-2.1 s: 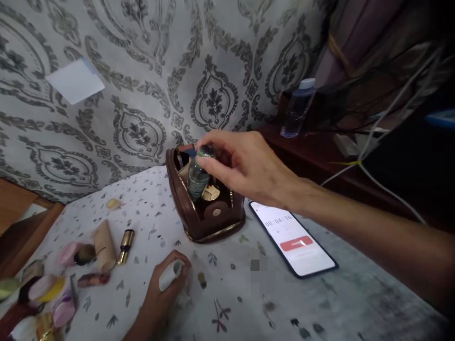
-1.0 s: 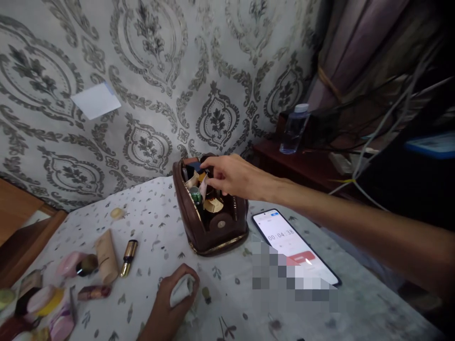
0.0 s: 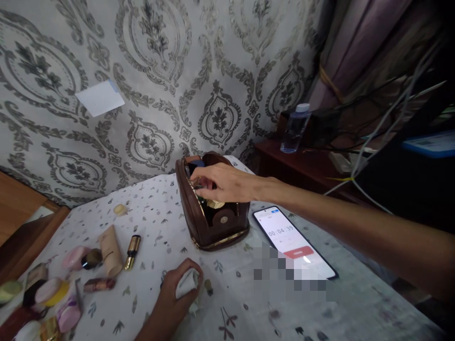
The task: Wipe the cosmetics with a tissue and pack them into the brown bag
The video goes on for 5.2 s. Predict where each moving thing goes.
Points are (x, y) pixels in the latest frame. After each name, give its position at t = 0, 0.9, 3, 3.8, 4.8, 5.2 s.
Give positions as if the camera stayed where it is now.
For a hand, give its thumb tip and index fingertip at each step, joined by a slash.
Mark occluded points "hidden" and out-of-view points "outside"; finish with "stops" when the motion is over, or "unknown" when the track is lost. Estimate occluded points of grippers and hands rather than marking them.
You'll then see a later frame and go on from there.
left hand: (202, 279)/(200, 283) (199, 286)/(200, 283) (197, 286)/(200, 284) (196, 288)/(200, 284) stops
right hand: (197, 192)/(190, 184) (196, 181)/(192, 180) (193, 164)/(190, 168) (207, 197)/(193, 189) (244, 245)/(224, 243) (232, 232)/(222, 230)

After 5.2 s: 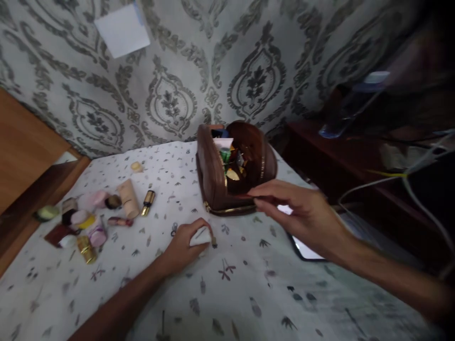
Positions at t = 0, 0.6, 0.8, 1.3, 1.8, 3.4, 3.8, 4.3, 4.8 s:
white tissue: (201, 237) (164, 217) (147, 193) (96, 196) (66, 209) (131, 253) (103, 230) (110, 239) (119, 250)
small jar with yellow lid: (84, 220) (84, 220) (84, 220) (84, 220) (84, 220) (146, 251) (138, 240) (124, 234) (106, 246)
left hand: (206, 242)/(210, 238) (159, 223)/(167, 215) (146, 204)/(152, 194) (93, 197)/(99, 187) (66, 209)/(73, 203) (120, 232)/(148, 233) (93, 215)/(106, 207) (75, 209)/(63, 206) unknown
right hand: (257, 200)/(246, 197) (175, 248)/(176, 243) (145, 249)/(151, 243) (131, 248)/(139, 242) (129, 255)/(138, 248) (122, 273)/(132, 252) (123, 258)/(131, 240) (117, 247)/(118, 231) (105, 249)/(109, 238)

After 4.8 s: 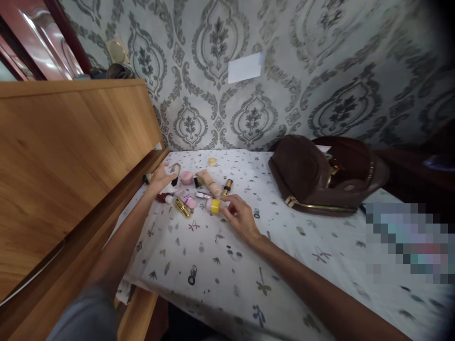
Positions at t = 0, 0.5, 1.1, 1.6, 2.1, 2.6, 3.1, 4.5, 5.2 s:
white tissue: (231, 209) (251, 218) (248, 215) (229, 211) (240, 207) (268, 230) (237, 213) (257, 209) (246, 215)
foundation bottle with black cap: hidden hidden (264, 235) (253, 236) (256, 235) (269, 239) (258, 236) (262, 228) (272, 211)
right hand: (220, 205)/(217, 200) (247, 210)/(242, 214) (254, 212)/(250, 227) (250, 224)/(245, 231) (254, 222)/(246, 225) (257, 215)/(254, 217) (256, 222)/(247, 230) (266, 211)/(257, 215) (276, 211)/(287, 207)

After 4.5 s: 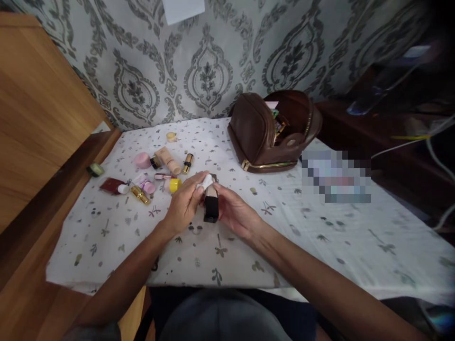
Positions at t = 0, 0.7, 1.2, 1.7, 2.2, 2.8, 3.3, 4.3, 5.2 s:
white tissue: (206, 182) (195, 190) (182, 207) (184, 188) (180, 189) (191, 197) (202, 195) (227, 197) (283, 163)
foundation bottle with black cap: (211, 201) (219, 181) (200, 204) (196, 209) (194, 212) (202, 198) (215, 183) (254, 186) (301, 112)
left hand: (202, 187)/(211, 173) (205, 191)/(207, 169) (179, 172)/(193, 177) (191, 181)/(191, 193) (189, 181)/(192, 185) (191, 179)/(195, 174) (217, 201)/(208, 196) (238, 202)/(227, 199) (275, 175)/(288, 141)
right hand: (212, 183)/(208, 187) (220, 181)/(235, 173) (196, 209)/(200, 202) (193, 208)/(189, 204) (194, 203)/(190, 211) (199, 198)/(198, 193) (211, 187)/(212, 181) (251, 191)/(251, 182) (298, 120)/(297, 110)

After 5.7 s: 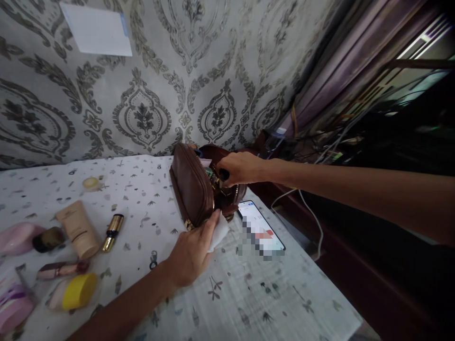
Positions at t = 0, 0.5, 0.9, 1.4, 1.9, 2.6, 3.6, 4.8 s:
white tissue: (219, 232) (218, 233) (218, 232) (218, 233) (215, 234) hidden (6, 265) outside
left hand: (211, 242)/(221, 209) (207, 244)/(220, 209) (204, 245)/(219, 210) (207, 244)/(221, 212) (206, 244)/(218, 212) (199, 261)/(204, 230) outside/(18, 237) outside
right hand: (226, 185)/(220, 174) (228, 186)/(224, 174) (226, 179)/(220, 180) (228, 181)/(216, 180) (226, 181)/(216, 178) (225, 179)/(222, 174) outside outside

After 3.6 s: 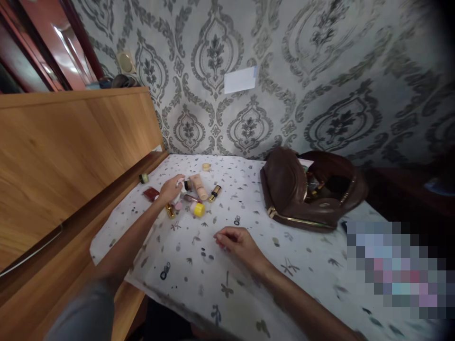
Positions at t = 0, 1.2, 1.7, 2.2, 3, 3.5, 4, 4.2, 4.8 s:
white tissue: (181, 187) (155, 194) (148, 194) (144, 203) (207, 218) (197, 222) (221, 233) (233, 232) (204, 206)
dark red tube with white cap: (151, 195) hidden (154, 204) (157, 216) (226, 233) (222, 230) (229, 220) (236, 214) (228, 221)
left hand: (180, 184)/(185, 178) (158, 189)/(154, 188) (153, 192)/(148, 190) (151, 198)/(151, 197) (213, 211)/(209, 229) (205, 202)/(207, 217) (216, 206)/(228, 216) (221, 211)/(237, 217) (207, 196)/(209, 202)
right hand: (214, 236)/(215, 243) (213, 243)/(212, 250) (213, 247)/(211, 253) (210, 251)/(207, 247) (234, 229)/(235, 227) (236, 229)/(235, 226) (239, 228)/(241, 227) (238, 227)/(244, 230) (237, 230)/(238, 224)

